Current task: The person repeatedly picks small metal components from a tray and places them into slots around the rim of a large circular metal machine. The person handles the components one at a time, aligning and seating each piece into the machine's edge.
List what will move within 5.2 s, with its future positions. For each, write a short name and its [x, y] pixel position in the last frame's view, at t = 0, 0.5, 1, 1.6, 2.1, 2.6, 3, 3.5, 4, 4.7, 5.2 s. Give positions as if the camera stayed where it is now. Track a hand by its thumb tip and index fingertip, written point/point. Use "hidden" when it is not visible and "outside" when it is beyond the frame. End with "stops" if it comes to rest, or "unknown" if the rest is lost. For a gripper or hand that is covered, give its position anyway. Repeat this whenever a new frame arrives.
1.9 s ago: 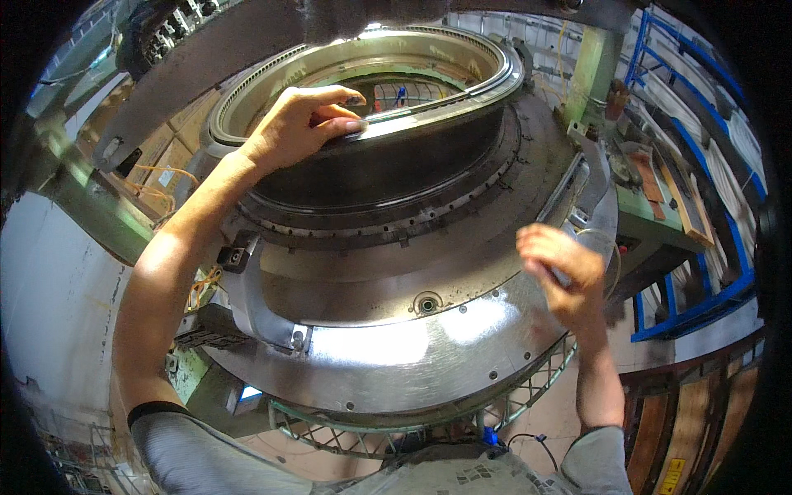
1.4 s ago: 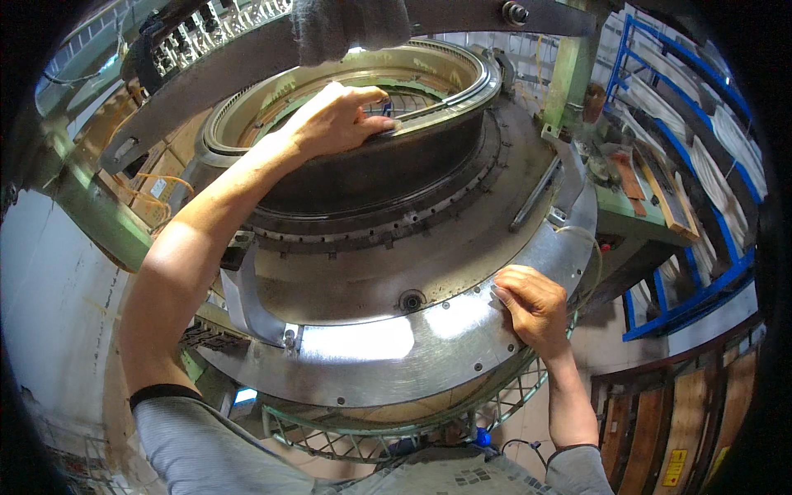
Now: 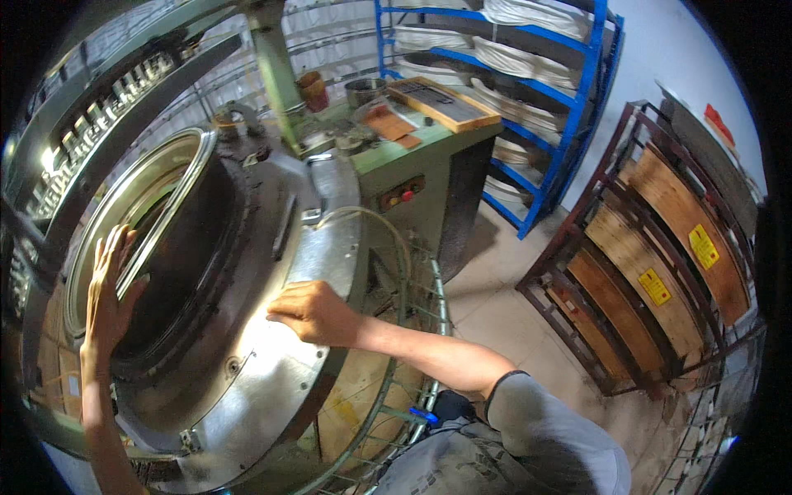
stack of small flat metal sinkers: hidden hidden [440, 106] [436, 108] [436, 110] [437, 109] [438, 110] [437, 108] [432, 94] [428, 96] [425, 98]
left hand: [133, 277]/[123, 227] [338, 293]/[347, 277] [428, 131]/[429, 120] [438, 110]/[426, 91] [438, 112]/[429, 95] [438, 112]/[428, 96] [436, 112]/[429, 101] [436, 107]/[423, 93] [437, 93]/[431, 92] [431, 95]/[422, 92] [427, 99]/[422, 97]
right hand: [279, 319]/[274, 314] [444, 109]/[439, 102] [446, 110]/[433, 101] [441, 109]/[435, 105] [442, 109]/[435, 106] [444, 109]/[437, 105] [443, 109]/[435, 105] [440, 100]/[434, 98] [438, 91]/[434, 89] [435, 92]/[431, 91] [440, 96]/[435, 89]

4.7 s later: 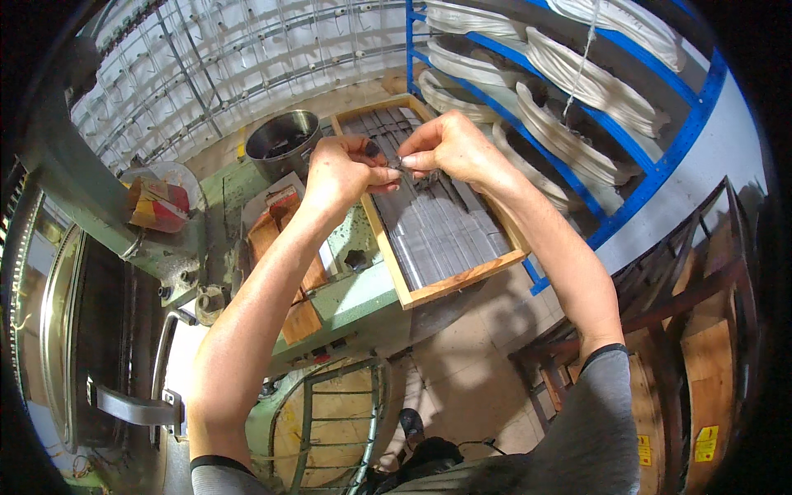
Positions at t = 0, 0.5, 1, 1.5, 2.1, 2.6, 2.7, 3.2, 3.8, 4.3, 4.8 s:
stack of small flat metal sinkers: [394, 167] [392, 165] [401, 177] [412, 171] [403, 170] [386, 166] [381, 174] [289, 324] [161, 492] [140, 487] [134, 470]
left hand: [394, 171]/[380, 159] [391, 173]/[384, 163] [399, 176]/[396, 166] [408, 176]/[406, 164] [402, 180]/[402, 161] [385, 179]/[382, 159] [382, 188]/[375, 166] [294, 343]/[277, 298] outside/[158, 486] outside/[136, 484] [139, 480]/[131, 468]
right hand: [404, 163]/[401, 155] [423, 162]/[419, 141] [428, 184]/[424, 172] [425, 177]/[416, 159] [415, 174]/[405, 152] [424, 174]/[428, 164] [424, 166]/[427, 156] [293, 328]/[285, 316] [155, 493]/[154, 487] [135, 488]/[132, 477] [137, 467]/[137, 464]

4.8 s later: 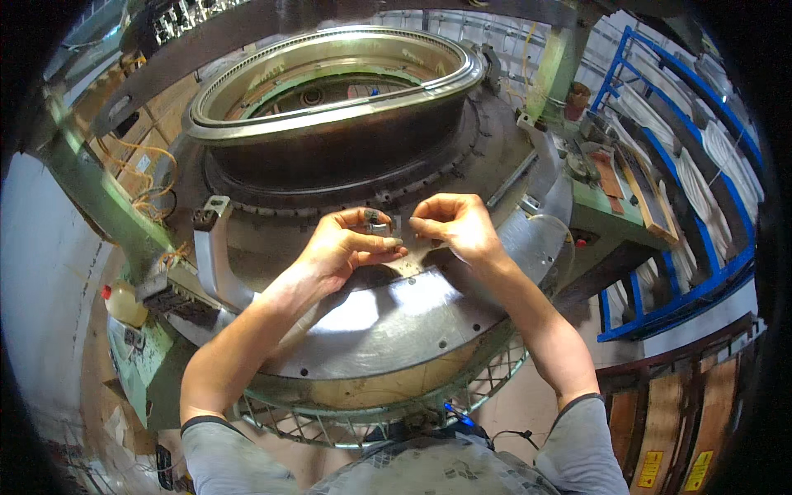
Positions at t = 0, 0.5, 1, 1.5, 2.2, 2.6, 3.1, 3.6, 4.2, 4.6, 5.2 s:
stack of small flat metal sinkers: [381, 228] [361, 213] hidden hidden [378, 224] [381, 223] [375, 220] [374, 227] [361, 209] [362, 214] [371, 221]
single thin metal sinker: [410, 224] [392, 197] [318, 123] [317, 120] hidden hidden hidden hidden hidden hidden hidden
left hand: [388, 241]/[384, 222] [371, 226]/[367, 207] [381, 233]/[384, 215] [382, 234]/[386, 219] [389, 235]/[388, 221] [390, 237]/[386, 222] [383, 235]/[381, 217] [383, 237]/[384, 217] [360, 210]/[361, 201] [368, 226]/[358, 194] [377, 234]/[364, 196]
right hand: [411, 222]/[412, 220] [400, 197]/[409, 199] [321, 138]/[329, 144] [316, 142]/[326, 149] [319, 133]/[333, 130] [323, 127]/[326, 117] [342, 147]/[339, 134] [392, 213]/[392, 205] [377, 230]/[372, 214] [372, 240]/[357, 197] [372, 249]/[357, 198]

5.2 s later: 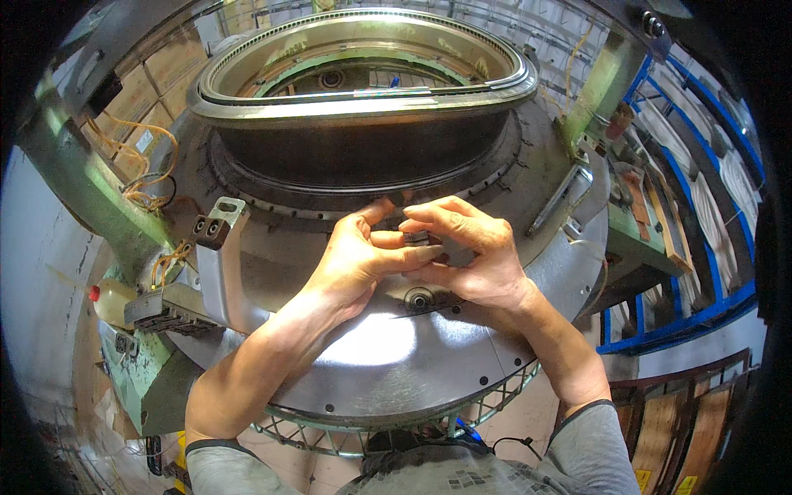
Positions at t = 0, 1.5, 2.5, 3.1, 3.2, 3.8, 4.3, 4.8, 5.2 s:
stack of small flat metal sinkers: [417, 238] [421, 253] [411, 243] [413, 243] [414, 244] [425, 235] [420, 237] [418, 250] [470, 354]
left hand: [425, 256]/[403, 202] [428, 263]/[412, 203] [414, 253]/[393, 208] [420, 256]/[405, 208] [421, 256]/[405, 207] [399, 211]/[405, 189] [398, 216]/[401, 198] [413, 233]/[396, 202] [472, 327]/[458, 285]
right hand: [416, 272]/[408, 211] [429, 246]/[424, 232] [412, 274]/[402, 211] [409, 280]/[404, 211] [408, 281]/[404, 207] [416, 267]/[431, 160] [412, 269]/[421, 173] [409, 280]/[413, 182] [458, 365]/[489, 291]

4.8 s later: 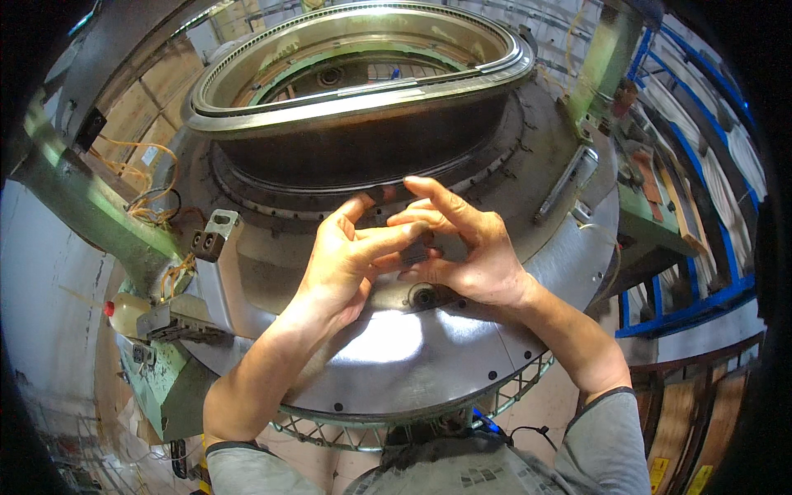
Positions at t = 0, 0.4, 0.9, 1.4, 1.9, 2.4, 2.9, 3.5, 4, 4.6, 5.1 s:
stack of small flat metal sinkers: [417, 246] [473, 351] [517, 436] [521, 432] [485, 353] [404, 260] [429, 295] [487, 447] [480, 461] [500, 475] [503, 480]
left hand: [410, 229]/[394, 198] [474, 324]/[461, 280] [515, 411]/[510, 391] [522, 411]/[515, 387] [485, 334]/[482, 300] [393, 230]/[398, 221] [418, 266]/[417, 246] [484, 430]/[475, 396] [470, 449]/[467, 427] [493, 466]/[479, 443] [494, 471]/[487, 449]
right hand: [410, 277]/[406, 178] [464, 362]/[488, 287] [502, 453]/[536, 399] [508, 445]/[542, 402] [471, 375]/[490, 302] [408, 285]/[387, 194] [432, 311]/[422, 225] [479, 455]/[497, 416] [483, 469]/[487, 432] [504, 477]/[511, 460] [506, 484]/[517, 467]

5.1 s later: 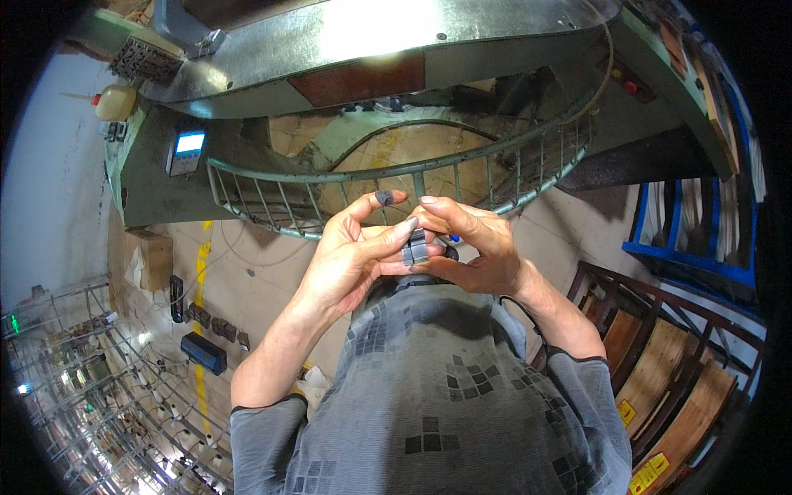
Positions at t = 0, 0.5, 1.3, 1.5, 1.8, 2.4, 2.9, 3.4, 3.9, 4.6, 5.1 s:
stack of small flat metal sinkers: [415, 246] [432, 228] [383, 227] [384, 228] [387, 234] [380, 240] [385, 232] [382, 228] [384, 226] [382, 221] [380, 215]
left hand: [402, 223]/[406, 197] [393, 213]/[401, 199] [382, 227]/[382, 180] [386, 229]/[385, 180] [393, 234]/[391, 181] [374, 221]/[372, 185] [383, 228]/[384, 189] [381, 227]/[385, 187] [383, 228]/[391, 182] [374, 223]/[390, 181] [374, 228]/[388, 179]
right hand: [422, 263]/[421, 196] [427, 249]/[443, 172] [388, 264]/[382, 183] [386, 257]/[378, 185] [386, 263]/[373, 199] [379, 263]/[370, 182] [395, 234]/[397, 223] [388, 231]/[399, 220] [390, 228]/[402, 220] [394, 208]/[397, 212] [394, 198]/[397, 203]

